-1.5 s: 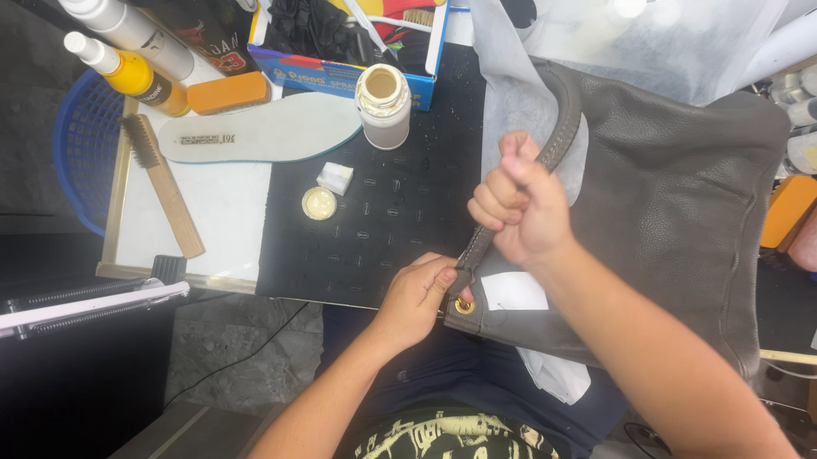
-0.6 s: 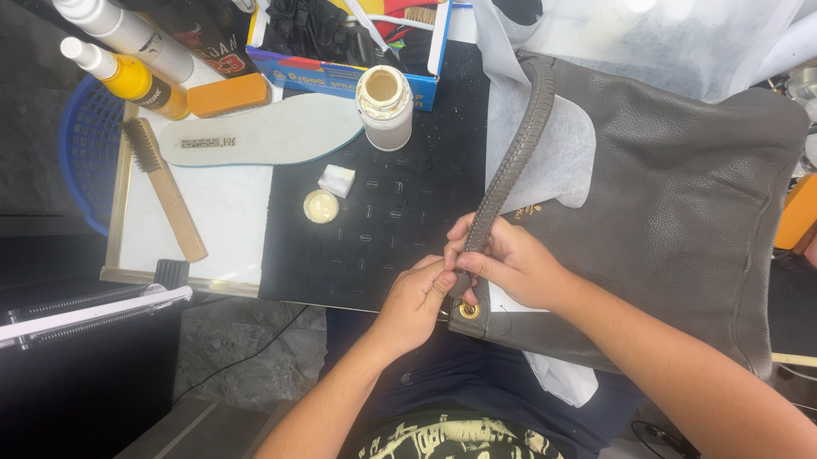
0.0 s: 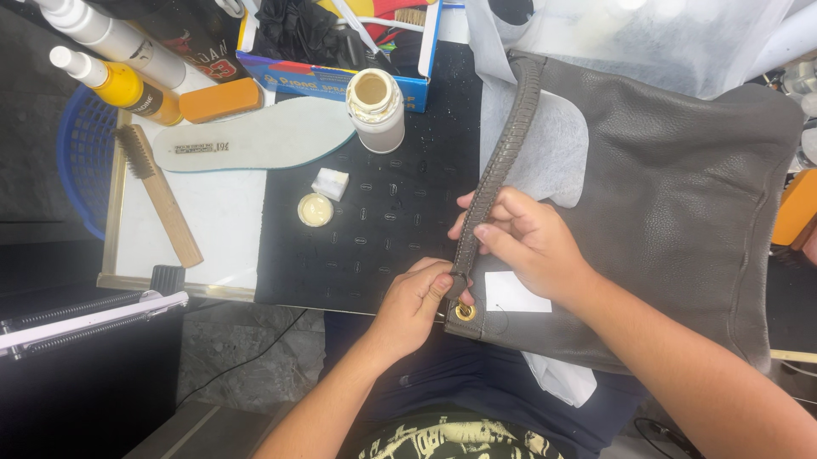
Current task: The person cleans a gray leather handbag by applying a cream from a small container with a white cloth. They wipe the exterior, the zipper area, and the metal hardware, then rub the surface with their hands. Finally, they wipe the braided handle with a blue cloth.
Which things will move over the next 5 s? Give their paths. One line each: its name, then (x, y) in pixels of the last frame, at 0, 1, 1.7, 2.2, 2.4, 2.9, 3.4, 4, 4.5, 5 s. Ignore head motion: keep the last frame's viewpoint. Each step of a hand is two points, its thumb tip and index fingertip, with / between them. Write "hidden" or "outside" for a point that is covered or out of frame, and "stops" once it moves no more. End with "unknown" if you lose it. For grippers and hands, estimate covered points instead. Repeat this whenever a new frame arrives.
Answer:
gray leather handbag with braided handle: (629, 218) (633, 219) (632, 222) (626, 218) (626, 218) (628, 219) (632, 219) (626, 229) (643, 233) (644, 232)
left hand: (452, 274)/(467, 287) (451, 273)/(465, 287) (456, 279)/(469, 286) (455, 276)/(467, 293) (453, 277)/(466, 279) (451, 278)/(474, 279) (455, 269)/(454, 211) (456, 214)/(467, 227) (462, 219)/(479, 230) (463, 226)/(482, 205)
right hand: (481, 235)/(463, 206) (437, 250)/(458, 251) (446, 216)/(465, 244) (498, 152)/(507, 205) (440, 225)/(454, 244) (479, 248)/(464, 242) (459, 281)/(445, 247) (751, 267)/(753, 249) outside outside

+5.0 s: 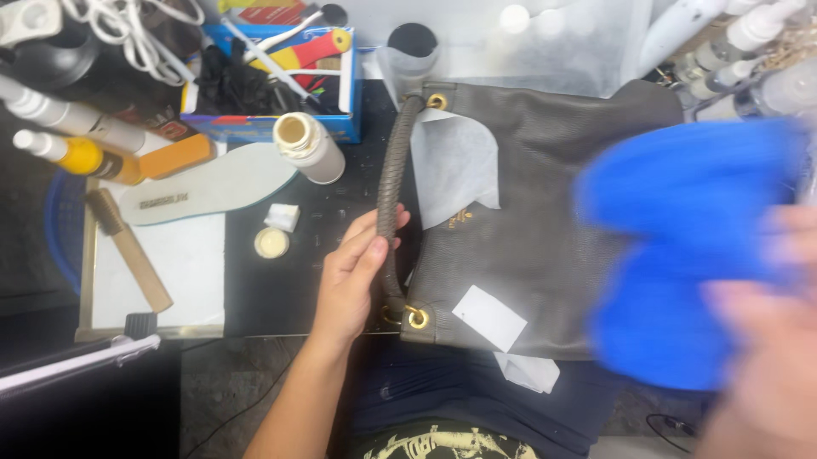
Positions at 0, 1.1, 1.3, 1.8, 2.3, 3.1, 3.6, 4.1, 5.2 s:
gray leather handbag with braided handle: (543, 223) (522, 217) (528, 220) (537, 220) (518, 204) (536, 210) (533, 212) (518, 217) (498, 223)
blue and gray cloth: (683, 249) (373, 270) (375, 269) (454, 126) (370, 256) (419, 213) (414, 242) (740, 184) (604, 206)
left hand: (381, 242)/(401, 220) (394, 331)/(380, 293) (409, 312)/(391, 281) (421, 312)/(408, 285) (408, 291)/(394, 263) (420, 309)/(406, 286) (417, 312)/(411, 296) (411, 283)/(388, 252) (289, 269)/(267, 250)
right hand: (703, 270)/(759, 252) (398, 257)/(393, 237) (399, 255)/(391, 236) (475, 101)/(447, 99) (389, 272)/(381, 232) (450, 232)/(432, 220) (434, 256)/(415, 241) (726, 199)/(738, 196) (440, 262)/(423, 228)

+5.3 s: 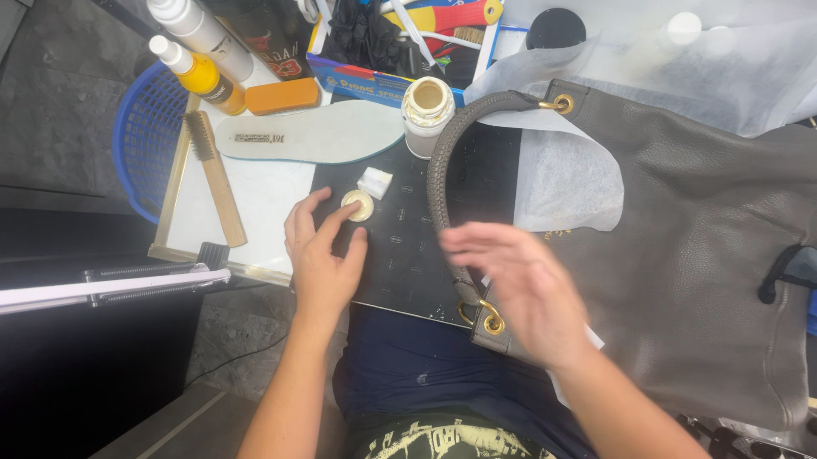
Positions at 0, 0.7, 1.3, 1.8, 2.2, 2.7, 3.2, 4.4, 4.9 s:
gray leather handbag with braided handle: (655, 256) (655, 256) (655, 256) (669, 251) (671, 253) (673, 252) (679, 255) (670, 247) (662, 251)
left hand: (362, 236)/(357, 209) (425, 298)/(398, 240) (512, 353)/(467, 250) (462, 276)/(438, 273) (485, 292)/(454, 285) (494, 299)/(461, 294) (507, 303)/(471, 299) (492, 304)/(459, 294) (510, 310)/(473, 299)
right hand: (536, 262)/(474, 226) (442, 172)/(365, 149) (524, 171)/(438, 142) (440, 197)/(425, 194) (575, 67)/(540, 92) (566, 137)/(526, 157) (593, 110)/(488, 125) (575, 45)/(553, 83) (532, 148)/(595, 99)

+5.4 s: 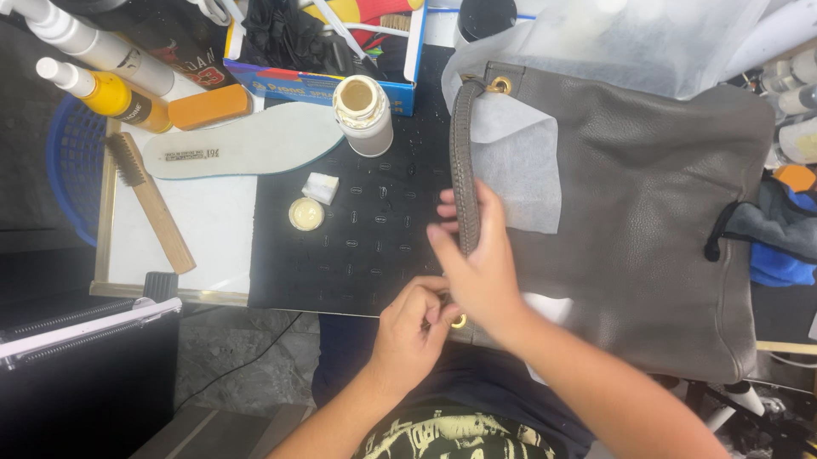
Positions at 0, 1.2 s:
left hand: (456, 309)/(429, 316) (348, 271)/(324, 275)
right hand: (434, 235)/(472, 175) (417, 298)/(414, 234)

